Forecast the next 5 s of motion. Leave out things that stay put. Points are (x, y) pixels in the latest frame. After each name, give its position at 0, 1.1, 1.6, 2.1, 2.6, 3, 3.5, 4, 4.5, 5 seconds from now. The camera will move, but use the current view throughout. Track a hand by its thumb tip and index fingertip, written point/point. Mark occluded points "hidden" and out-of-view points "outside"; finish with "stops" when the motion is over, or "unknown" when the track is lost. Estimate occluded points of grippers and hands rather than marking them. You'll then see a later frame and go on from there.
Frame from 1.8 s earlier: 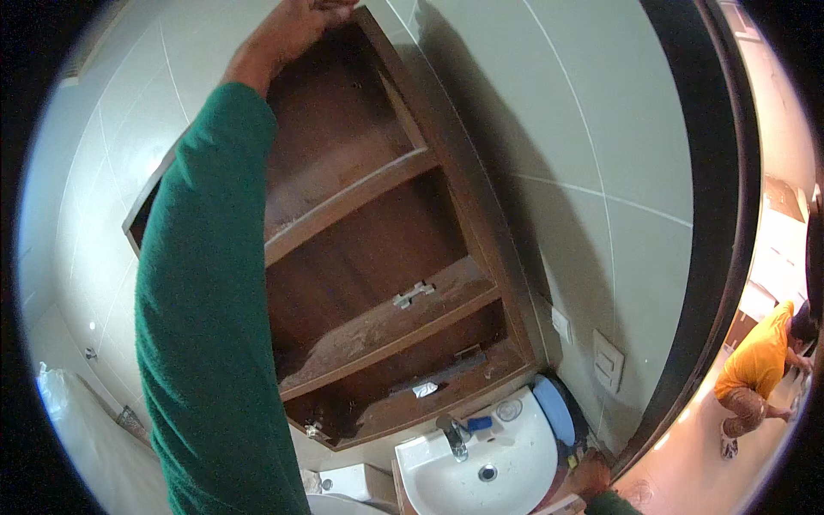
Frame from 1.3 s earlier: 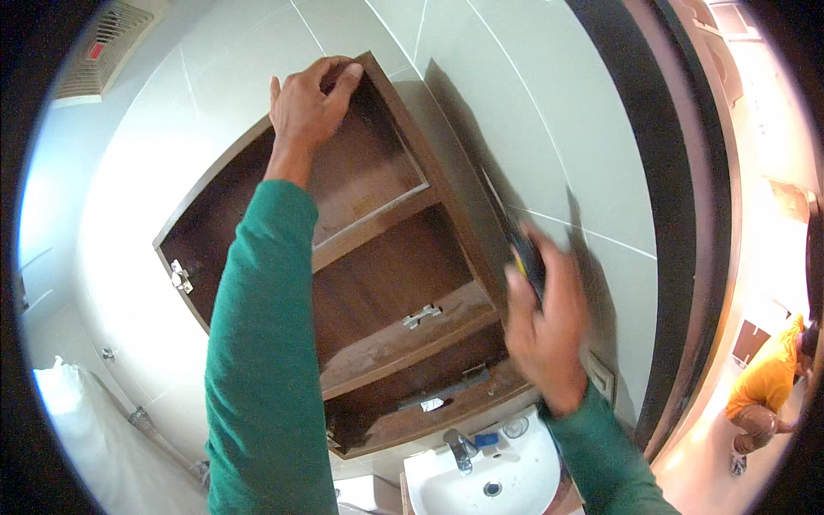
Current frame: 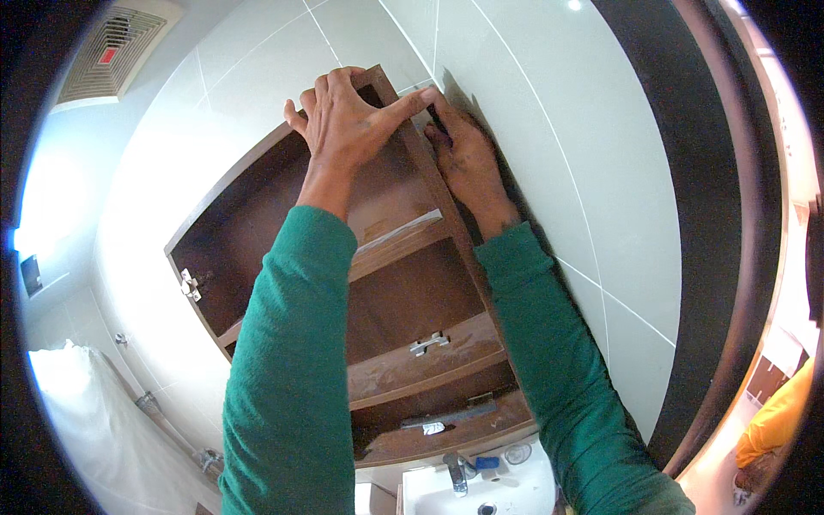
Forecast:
black and yellow utility knife: (436, 118) (471, 157) (437, 19) (377, 43) (381, 47) (387, 53) (379, 59) (385, 58) hidden hidden
left hand: (428, 104)/(356, 76) (427, 131)/(420, 89) (423, 106)/(338, 63) (411, 80)/(344, 82) (405, 71)/(359, 76) (412, 73)/(343, 76) (402, 77)/(343, 83) (410, 76)/(339, 83) (402, 65)/(349, 70) (394, 58)/(370, 58)
right hand: (430, 128)/(434, 86) (463, 101)/(421, 121) (376, 49)/(427, 66) (350, 34)/(388, 26) (354, 27)/(390, 19) (359, 29)/(398, 25) (348, 33)/(388, 29) (356, 33)/(390, 22) (347, 14)/outside outside

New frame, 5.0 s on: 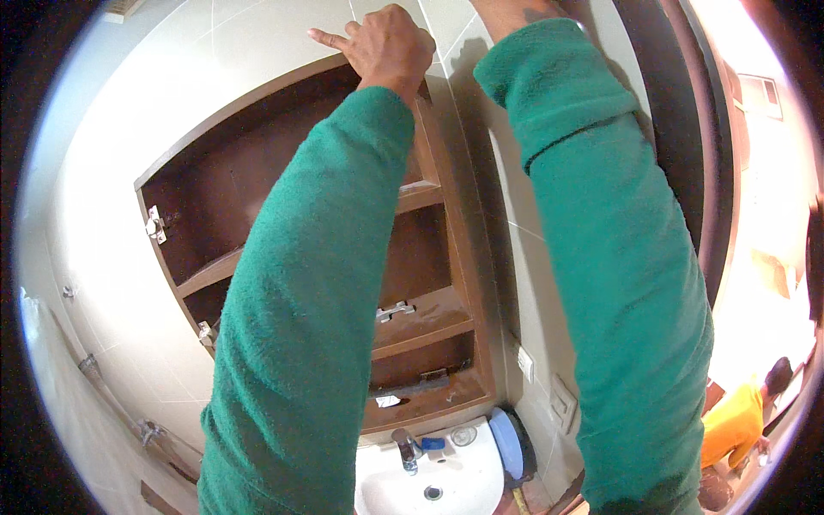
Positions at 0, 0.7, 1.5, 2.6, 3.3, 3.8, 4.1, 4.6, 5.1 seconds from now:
black and yellow utility knife: hidden hidden (435, 14) hidden outside (372, 442) (352, 512) (261, 470) (280, 83)
claw hammer with yellow and black handle: (520, 501) (520, 501) (520, 501) (520, 501) (520, 501) (520, 501) (520, 501) (520, 501) outside
left hand: (416, 36)/(391, 30) (421, 44)/(400, 40) (398, 64)/(356, 54) (423, 28)/(379, 33) (406, 20)/(399, 29) (255, 321)/(329, 285) (326, 486)/(373, 493) (272, 470)/(274, 467) (304, 96)/(301, 83)
right hand: outside outside (423, 14)/(450, 15) outside outside unknown

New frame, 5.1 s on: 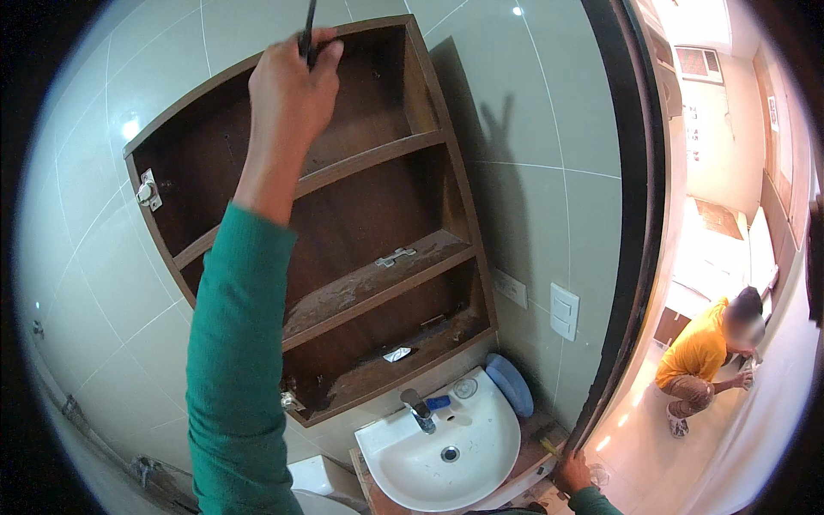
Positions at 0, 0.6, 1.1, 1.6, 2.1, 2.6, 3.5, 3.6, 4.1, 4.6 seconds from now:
black and yellow utility knife: (306, 39) (326, 16) hidden hidden hidden (361, 19) (355, 16) (358, 15) (361, 13) hidden
claw hammer with yellow and black handle: (554, 451) (565, 346) (521, 84) (450, 51) (453, 48) (465, 55) (461, 53) (466, 61) (459, 47) (453, 31)
left hand: (332, 50)/(322, 41) (356, 24)/(334, 24) (391, 22)/(367, 17) (391, 20)/(368, 16) (390, 20)/(368, 17) (386, 23)/(366, 18) stops
right hand: (558, 469)/(567, 455) (574, 394)/(579, 369) (502, 84)/(493, 97) (434, 59)/(451, 65) (434, 58)/(449, 66) (445, 61)/(462, 70) (442, 60)/(458, 68) (444, 65)/(460, 75) (443, 57)/(459, 66) (436, 47)/(455, 57)

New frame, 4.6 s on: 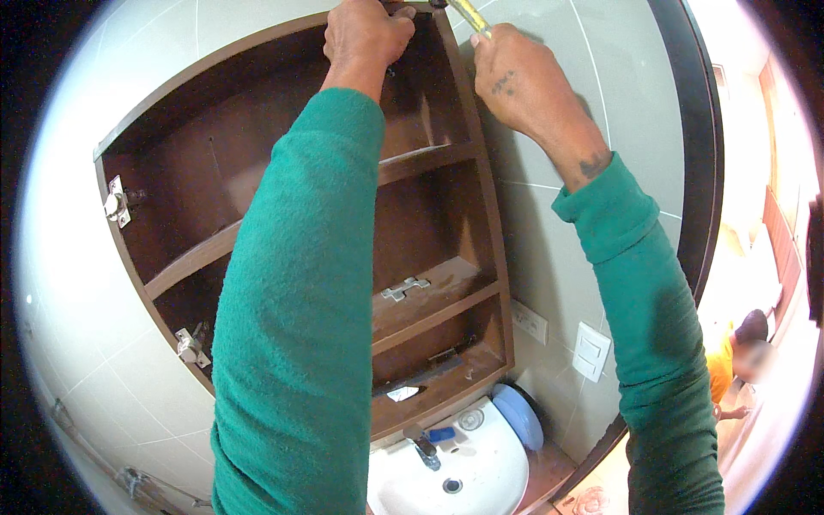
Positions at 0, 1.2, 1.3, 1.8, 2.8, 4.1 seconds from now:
black and yellow utility knife: hidden outside outside (301, 89) outside outside
claw hammer with yellow and black handle: (483, 31) (547, 106) (545, 107) (498, 48) (556, 155) (561, 486)
left hand: (406, 11)/(390, 7) (430, 12)/(386, 18) (421, 7)/(381, 17) (348, 55)/(347, 55) (326, 514)/(321, 507) outside
right hand: (472, 44)/(490, 58) (538, 97)/(540, 128) (538, 100)/(539, 132) (491, 50)/(496, 69) (507, 35)/(509, 62) (562, 494)/(566, 483)

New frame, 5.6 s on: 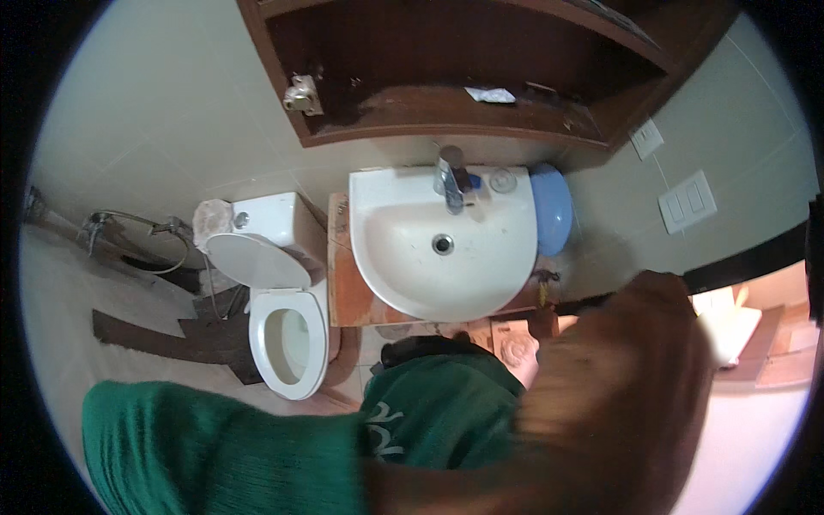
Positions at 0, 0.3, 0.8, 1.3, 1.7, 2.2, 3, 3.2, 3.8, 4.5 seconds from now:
black and yellow utility knife: hidden (411, 275) (499, 320) (574, 349) (573, 342) (521, 212) (525, 155) (483, 207) (465, 252) (587, 145)
claw hammer with yellow and black handle: (545, 299) (544, 306) (602, 357) (635, 360) (625, 359) (559, 350) (550, 331) (535, 330) (516, 294) (519, 296)
left hand: (651, 365)/(629, 333) (407, 299)/(416, 284) (495, 339)/(496, 309) (561, 360)/(553, 341) (559, 352)/(550, 334) (490, 216)/(526, 190) (505, 154)/(529, 133) (487, 225)/(476, 207) (473, 266)/(471, 247) (568, 162)/(565, 111)
right hand: (528, 309)/(535, 299) (534, 310)/(540, 311) (574, 342)/(560, 328) (601, 341)/(596, 343) (593, 342)/(588, 347) (533, 330)/(535, 320) (527, 337)/(541, 323) (516, 342)/(533, 328) (501, 311)/(516, 297) (514, 305)/(533, 292)

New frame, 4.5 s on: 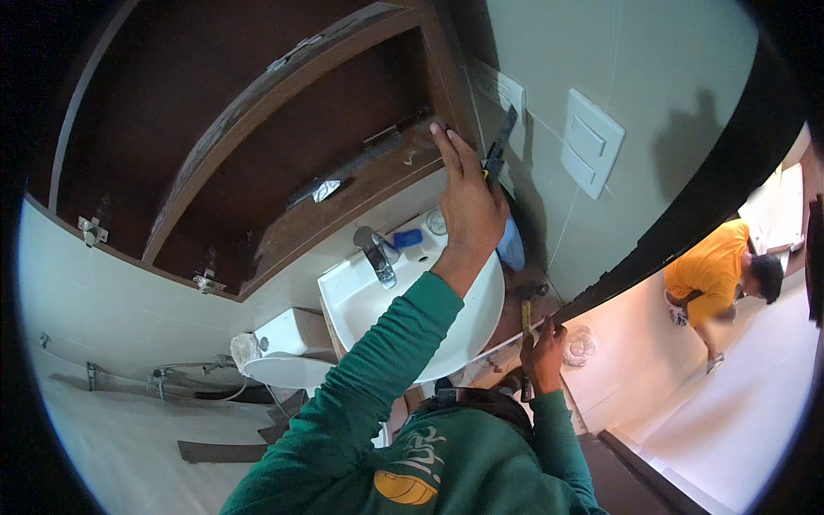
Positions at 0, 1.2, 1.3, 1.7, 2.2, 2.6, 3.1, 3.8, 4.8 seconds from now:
black and yellow utility knife: (496, 154) (299, 224) (303, 223) (303, 224) (293, 227) (278, 244) stops
steel ruler: (350, 167) (350, 167) (350, 167) (352, 151) (385, 163) (492, 165) (491, 121) (478, 78) (479, 84)
left hand: (491, 182)/(453, 133) (297, 243)/(292, 218) (295, 243)/(292, 218) (297, 244)/(295, 217) (289, 243)/(288, 216) (310, 219)/(310, 202) (440, 138)/(437, 84) (447, 99)/(443, 53) (444, 118)/(438, 64)
right hand: (531, 335)/(549, 315) (387, 154)/(381, 141) (380, 153)/(377, 142) (378, 146)/(396, 140) (426, 183)/(445, 188) (551, 217)/(544, 191) (539, 164)/(542, 150) (516, 121)/(533, 110) (515, 126)/(526, 116)

